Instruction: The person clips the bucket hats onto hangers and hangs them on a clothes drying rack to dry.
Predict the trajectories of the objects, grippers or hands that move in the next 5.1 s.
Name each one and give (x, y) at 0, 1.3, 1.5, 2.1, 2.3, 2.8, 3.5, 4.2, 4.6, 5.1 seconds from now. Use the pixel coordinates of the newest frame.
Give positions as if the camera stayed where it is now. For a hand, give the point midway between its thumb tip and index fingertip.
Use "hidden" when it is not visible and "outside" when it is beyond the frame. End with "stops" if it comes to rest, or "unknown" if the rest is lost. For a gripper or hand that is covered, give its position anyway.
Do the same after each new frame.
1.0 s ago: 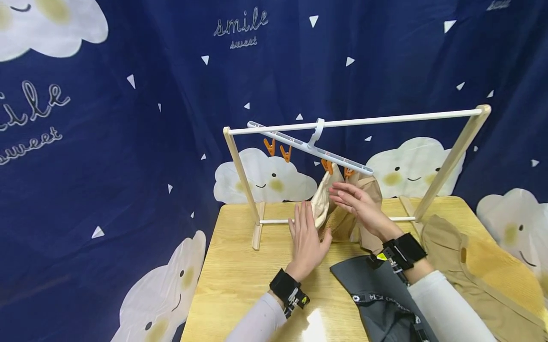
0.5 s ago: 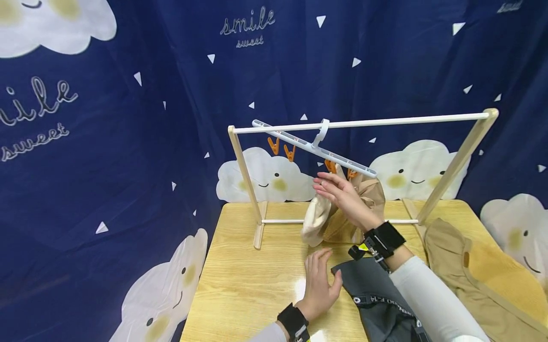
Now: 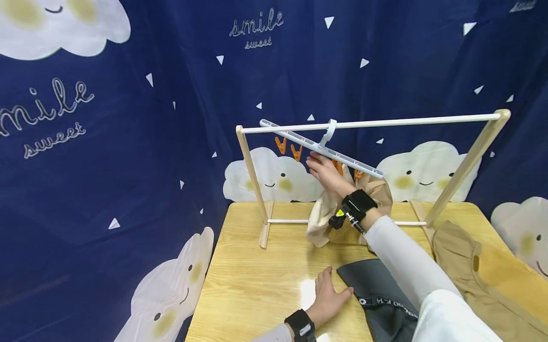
dark gray bucket hat: (381, 302) (379, 299) (375, 298) (363, 292) (361, 289) (350, 286) (316, 278) (272, 254) (275, 243) (282, 237)
pale blue hanger with orange clips: (321, 149) (323, 150) (322, 150) (321, 150) (321, 151) (322, 151) (324, 152) (328, 153) stops
left hand: (345, 276) (361, 293) (357, 290) (341, 277) (336, 276) (328, 272) (293, 254) (258, 229) (265, 215) (281, 201)
right hand: (311, 158) (299, 154) (297, 153) (296, 150) (295, 153) (297, 154) (300, 155) (305, 159) (308, 161) (309, 163)

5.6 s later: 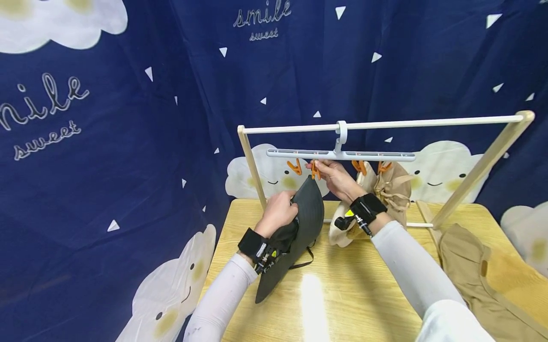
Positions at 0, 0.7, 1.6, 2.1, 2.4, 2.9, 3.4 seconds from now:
dark gray bucket hat: (295, 236) (301, 232) (313, 230) (329, 238) (332, 238) (333, 228) (323, 221)
left hand: (299, 200) (308, 199) (318, 192) (333, 195) (336, 199) (331, 193) (312, 185)
right hand: (315, 163) (315, 162) (319, 165) (325, 165) (326, 167) (337, 170) (369, 189)

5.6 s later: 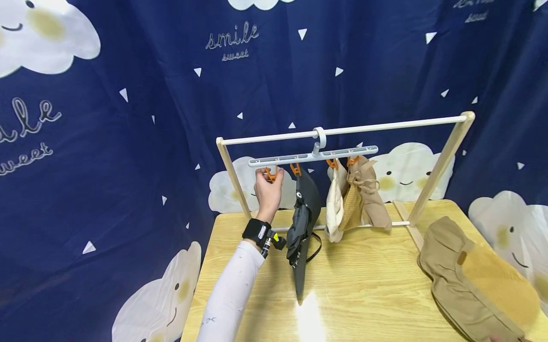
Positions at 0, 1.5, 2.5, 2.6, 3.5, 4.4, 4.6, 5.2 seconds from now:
khaki and straw-yellow bucket hat: (474, 280) (455, 277) (443, 277) (440, 279) (418, 285) (340, 295) (319, 298) (288, 273)
left hand: (279, 170) (281, 168) (283, 174) (283, 174) (283, 179) stops

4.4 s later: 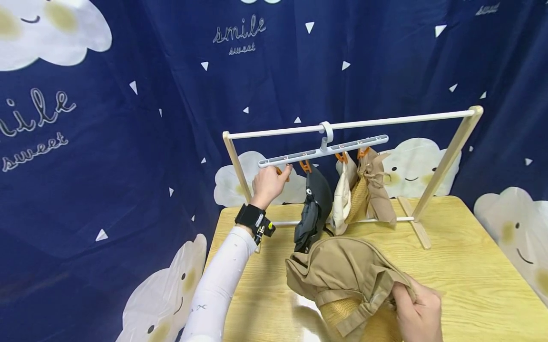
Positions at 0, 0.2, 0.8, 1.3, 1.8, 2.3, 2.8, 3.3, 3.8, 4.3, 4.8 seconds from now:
khaki and straw-yellow bucket hat: (346, 283) (327, 286) (297, 263) (282, 253) (284, 241) (291, 226) (284, 222) (282, 223) (282, 221) (286, 220) (288, 223)

